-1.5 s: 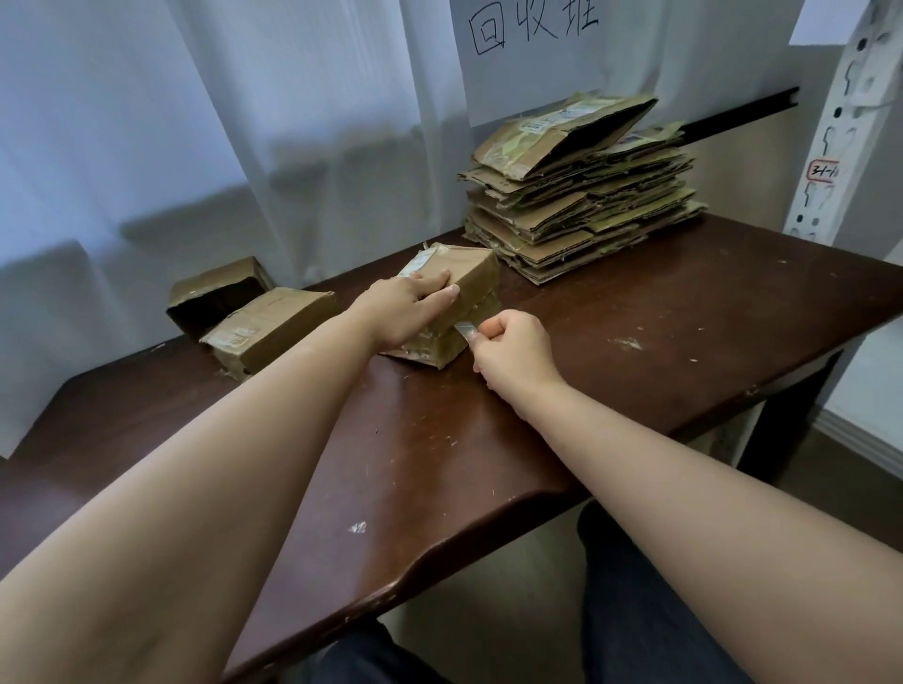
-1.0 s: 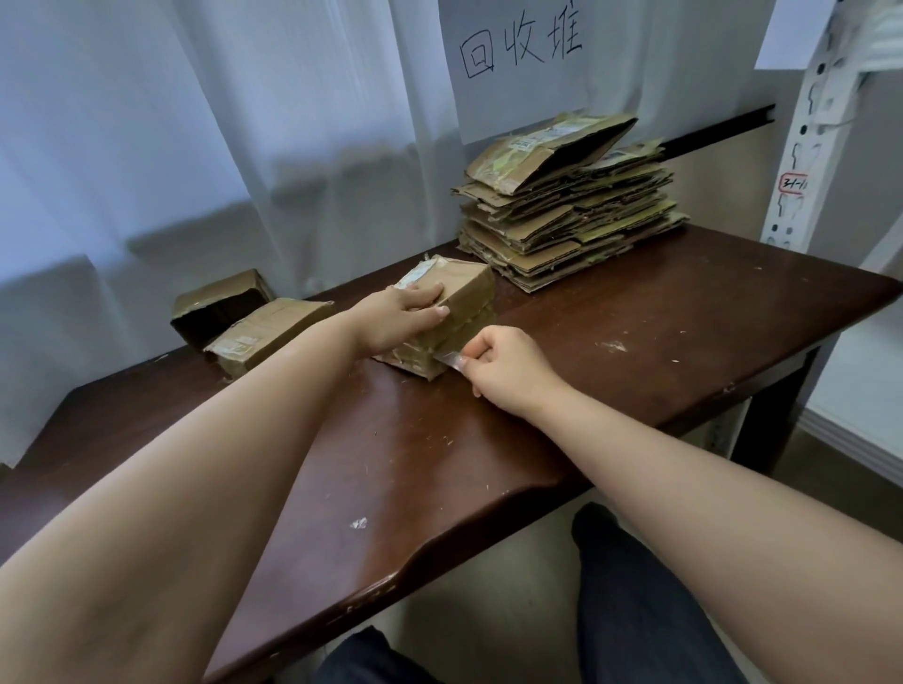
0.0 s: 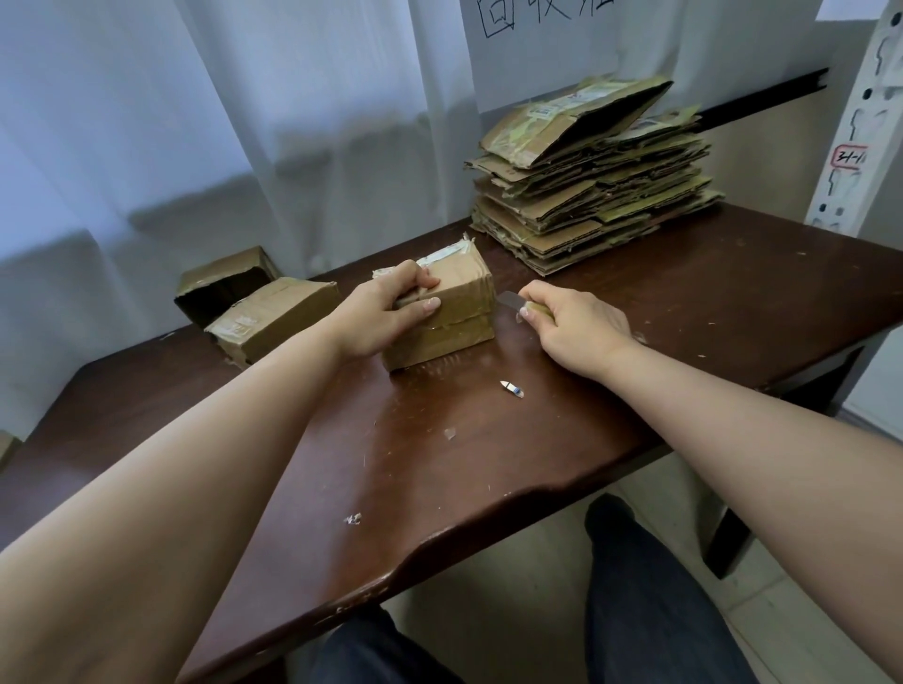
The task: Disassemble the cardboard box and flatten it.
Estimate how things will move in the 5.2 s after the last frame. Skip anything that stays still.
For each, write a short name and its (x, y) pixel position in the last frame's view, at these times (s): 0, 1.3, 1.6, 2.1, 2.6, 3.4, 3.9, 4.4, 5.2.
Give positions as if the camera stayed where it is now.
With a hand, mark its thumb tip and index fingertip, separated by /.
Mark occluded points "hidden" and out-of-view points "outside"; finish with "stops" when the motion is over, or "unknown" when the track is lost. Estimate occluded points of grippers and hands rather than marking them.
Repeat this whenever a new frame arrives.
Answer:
small cardboard box with white label: (442, 306) (442, 290) (445, 295) (458, 283) (466, 285) (465, 283) (467, 285) (476, 279) (458, 295)
yellow utility knife: (525, 306) (520, 309) (533, 300) (546, 294) (538, 298) (531, 313) (524, 325) (580, 288) (501, 293)
left hand: (434, 304)/(429, 292) (430, 261)/(429, 268) (386, 299)/(418, 276) (470, 286)/(442, 273) (488, 273)/(452, 271) (488, 274)/(453, 272) (490, 278)/(452, 272) (482, 288)/(478, 267) (441, 316)/(435, 277)
right hand: (524, 302)/(515, 297) (522, 305)/(521, 314) (531, 293)/(529, 304) (548, 299)/(542, 295) (537, 300)/(534, 288) (540, 315)/(538, 309) (538, 331)/(535, 328) (574, 297)/(568, 295) (492, 318)/(486, 266)

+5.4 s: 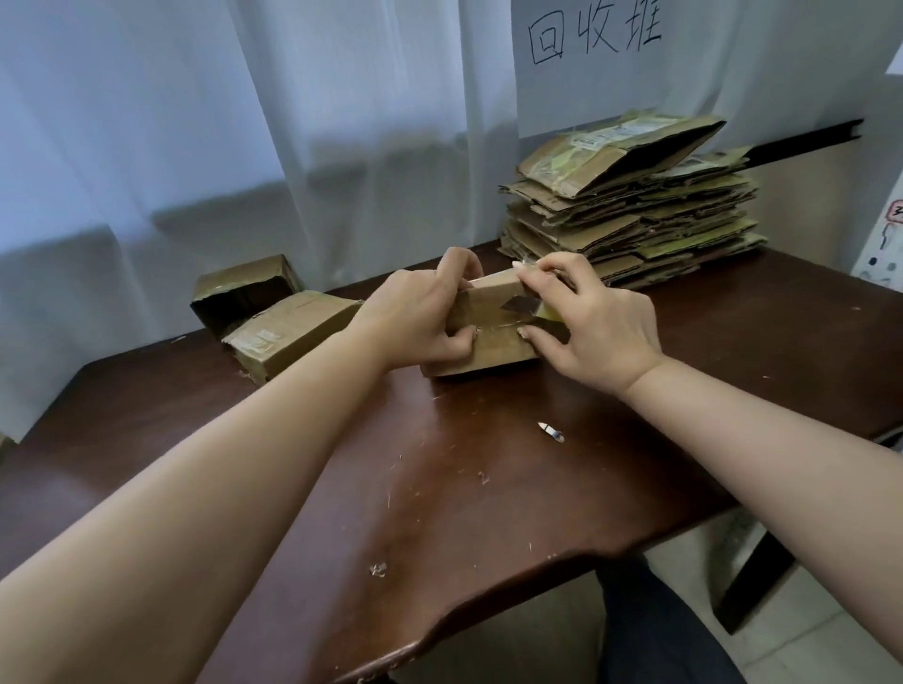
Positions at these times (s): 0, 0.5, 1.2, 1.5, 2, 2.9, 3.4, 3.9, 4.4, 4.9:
small cardboard box with white label: (487, 322) (475, 296) (488, 330) (492, 332) (490, 340) (489, 331) (485, 342) (521, 355) (512, 373) (507, 373)
yellow utility knife: (539, 309) (511, 298) (562, 282) (549, 313) (540, 402) (539, 331) (595, 326) (639, 294) (545, 332) (527, 342)
left hand: (472, 326)/(471, 267) (476, 297)/(464, 238) (470, 302)/(448, 323) (474, 288)/(482, 273) (463, 333)/(461, 302) (479, 347)/(462, 310) (438, 367)/(427, 289) (515, 412)/(523, 362) (527, 384)/(502, 349) (539, 387)/(494, 335)
right hand: (526, 332)/(523, 272) (544, 297)/(527, 247) (538, 284)/(546, 259) (549, 316)/(535, 290) (551, 406)/(542, 406) (519, 338)/(559, 295) (555, 336)/(555, 345) (600, 293)/(602, 309) (542, 327)/(522, 311) (531, 343)/(522, 320)

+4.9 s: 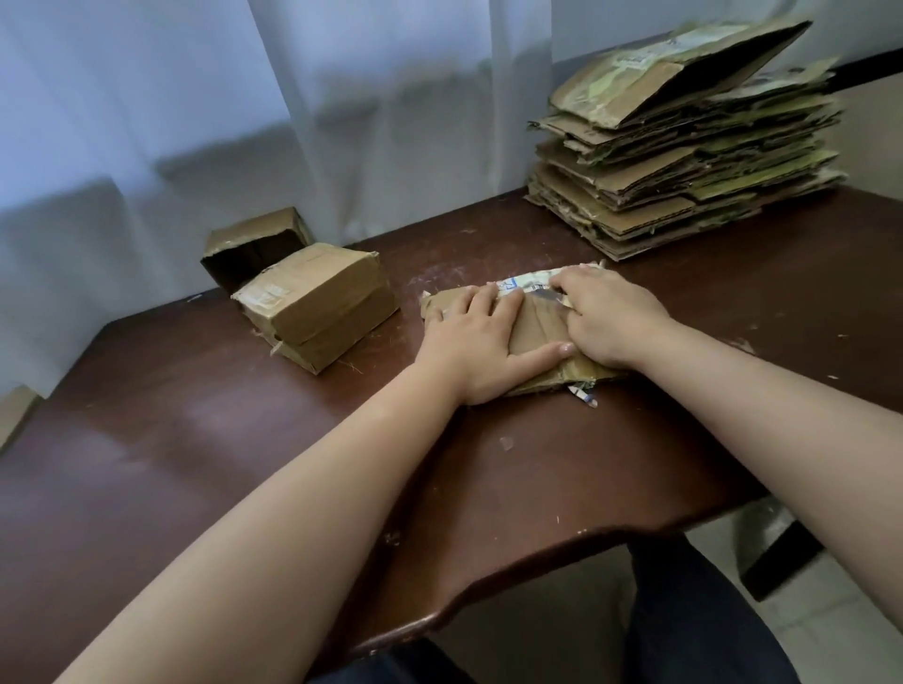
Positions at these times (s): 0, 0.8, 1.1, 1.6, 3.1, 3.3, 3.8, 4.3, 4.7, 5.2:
small cardboard box with white label: (533, 331) (528, 313) (526, 318) (506, 218) (625, 141) (622, 154) (620, 155) (621, 152) (637, 128) (629, 108)
yellow utility knife: (556, 298) (613, 226) (607, 294) (632, 181) (693, 91) (695, 101) (698, 107) (703, 110) (723, 69) (750, 30)
left hand: (570, 346)/(519, 289) (479, 281)/(433, 251) (489, 340)/(429, 305) (487, 252)/(428, 185) (660, 103)/(630, 80) (659, 123)/(629, 101) (656, 132)/(628, 107) (664, 137)/(613, 114) (681, 111)/(626, 88) (642, 85)/(612, 63)
right hand: (561, 298)/(551, 273) (614, 231)/(624, 222) (579, 296)/(622, 298) (594, 187)/(635, 160) (699, 95)/(664, 91) (698, 99)/(676, 89) (700, 101)/(685, 75) (708, 107)/(696, 92) (728, 68)/(719, 82) (760, 29)/(752, 32)

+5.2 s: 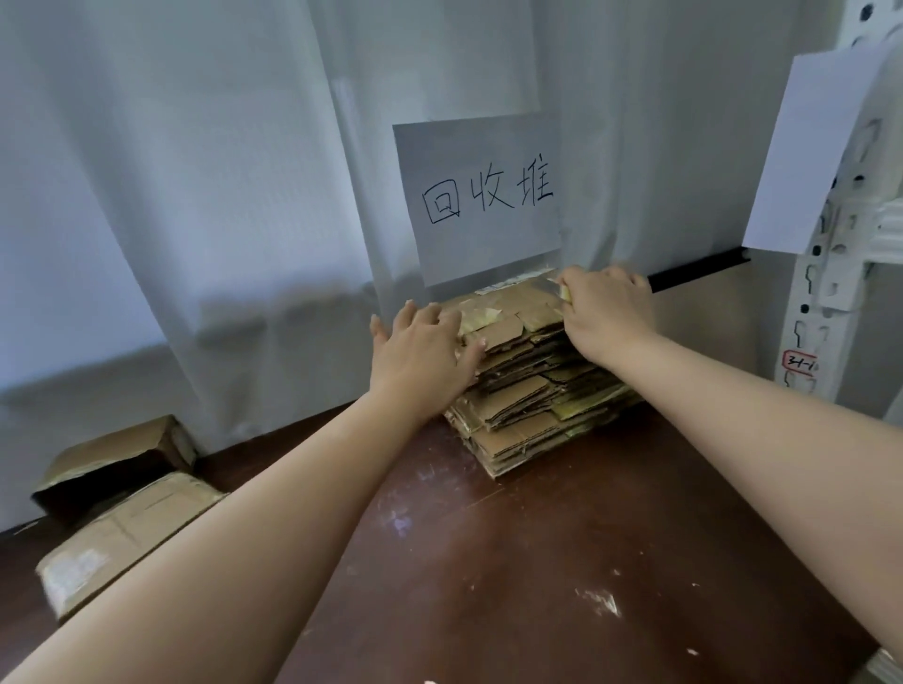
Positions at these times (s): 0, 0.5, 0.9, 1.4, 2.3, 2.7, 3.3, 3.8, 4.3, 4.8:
small cardboard box with white label: (501, 313) (526, 292) stops
small taped brown cardboard box: (124, 539) (124, 539) (124, 539) (180, 549) (351, 510) (361, 504) stops
yellow utility knife: (562, 289) (307, 404) (200, 471) (231, 489) (384, 506) (452, 513) (434, 494) (430, 483) (396, 538) (390, 589)
left hand: (480, 333)/(460, 306) (163, 461)/(147, 400) (5, 601)/outside (103, 593)/(96, 562) (319, 523)/(303, 483) (348, 495)/(365, 462) (355, 495)/(369, 459) (356, 487)/(375, 459) (350, 482)/(369, 455) (360, 487)/(376, 460)
right hand: (567, 291)/(565, 289) (308, 394)/(323, 401) (193, 471)/(214, 486) (211, 497)/(233, 535) (438, 521)/(471, 531) (461, 510)/(456, 522) (433, 486)/(439, 503) (427, 478)/(439, 489) (393, 528)/(389, 551) (387, 577)/(390, 586)

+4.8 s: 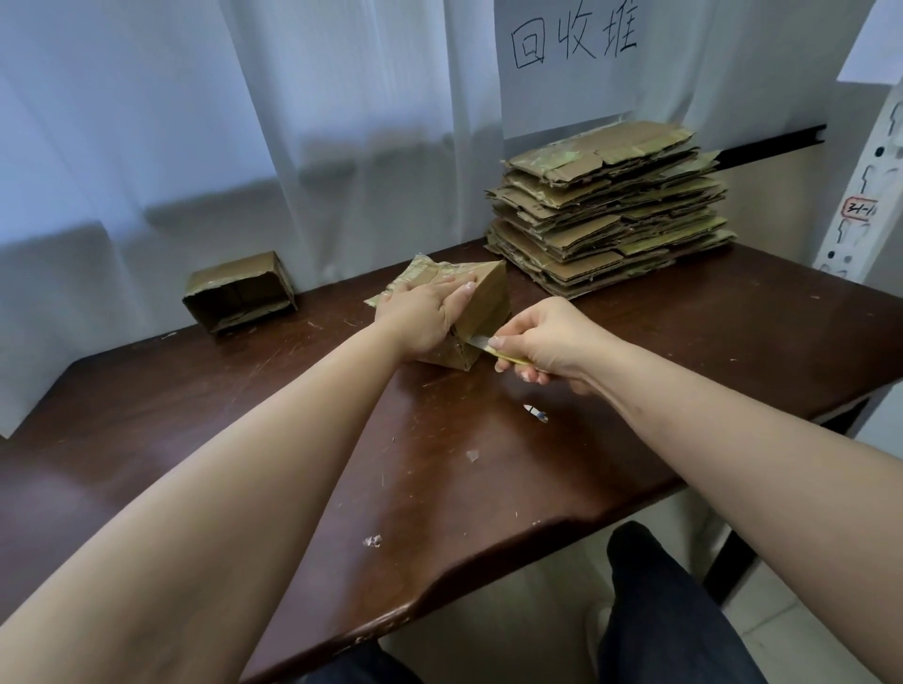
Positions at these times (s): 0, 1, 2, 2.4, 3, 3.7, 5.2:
small taped brown cardboard box: (454, 309) (441, 303) (432, 307) (431, 306) (430, 309) (419, 311) (438, 307)
yellow utility knife: (497, 350) (486, 303) (522, 296) (503, 306) (491, 314) (507, 318) (499, 317)
left hand: (469, 283)/(472, 275) (442, 330)/(429, 293) (422, 335)/(405, 300) (431, 313)/(419, 286) (419, 293)/(422, 288) (426, 277)/(403, 282) (462, 293)/(441, 294)
right hand: (495, 341)/(496, 348) (479, 315)/(472, 271) (492, 315)/(528, 271) (502, 304)/(508, 305) (500, 314)/(500, 306) (513, 312)/(519, 310) (513, 326)/(512, 317)

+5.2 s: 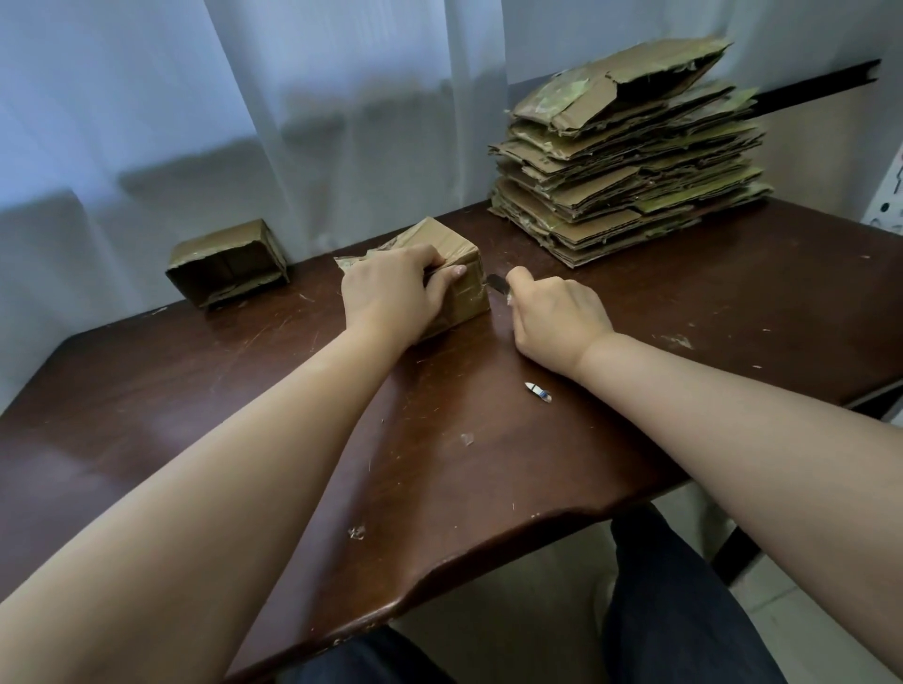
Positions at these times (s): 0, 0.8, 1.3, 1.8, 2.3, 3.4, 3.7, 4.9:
small taped brown cardboard box: (432, 276) (431, 281) (424, 288) (442, 290) (431, 291) (430, 293) (437, 305) (427, 305)
yellow utility knife: (501, 286) (498, 292) (515, 287) (525, 270) (470, 297) (458, 343) (477, 369) (516, 274)
left hand: (459, 259)/(437, 262) (458, 260)/(437, 260) (417, 295)/(421, 275) (438, 299)/(432, 274) (439, 329)/(414, 281) (422, 293)/(424, 275) (427, 309)/(424, 281) (364, 348)/(387, 267)
right hand: (516, 296)/(515, 285) (524, 305)/(516, 288) (525, 292)/(532, 287) (501, 295)/(523, 270) (476, 323)/(478, 280) (444, 354)/(444, 343) (461, 372)/(465, 369) (497, 292)/(478, 259)

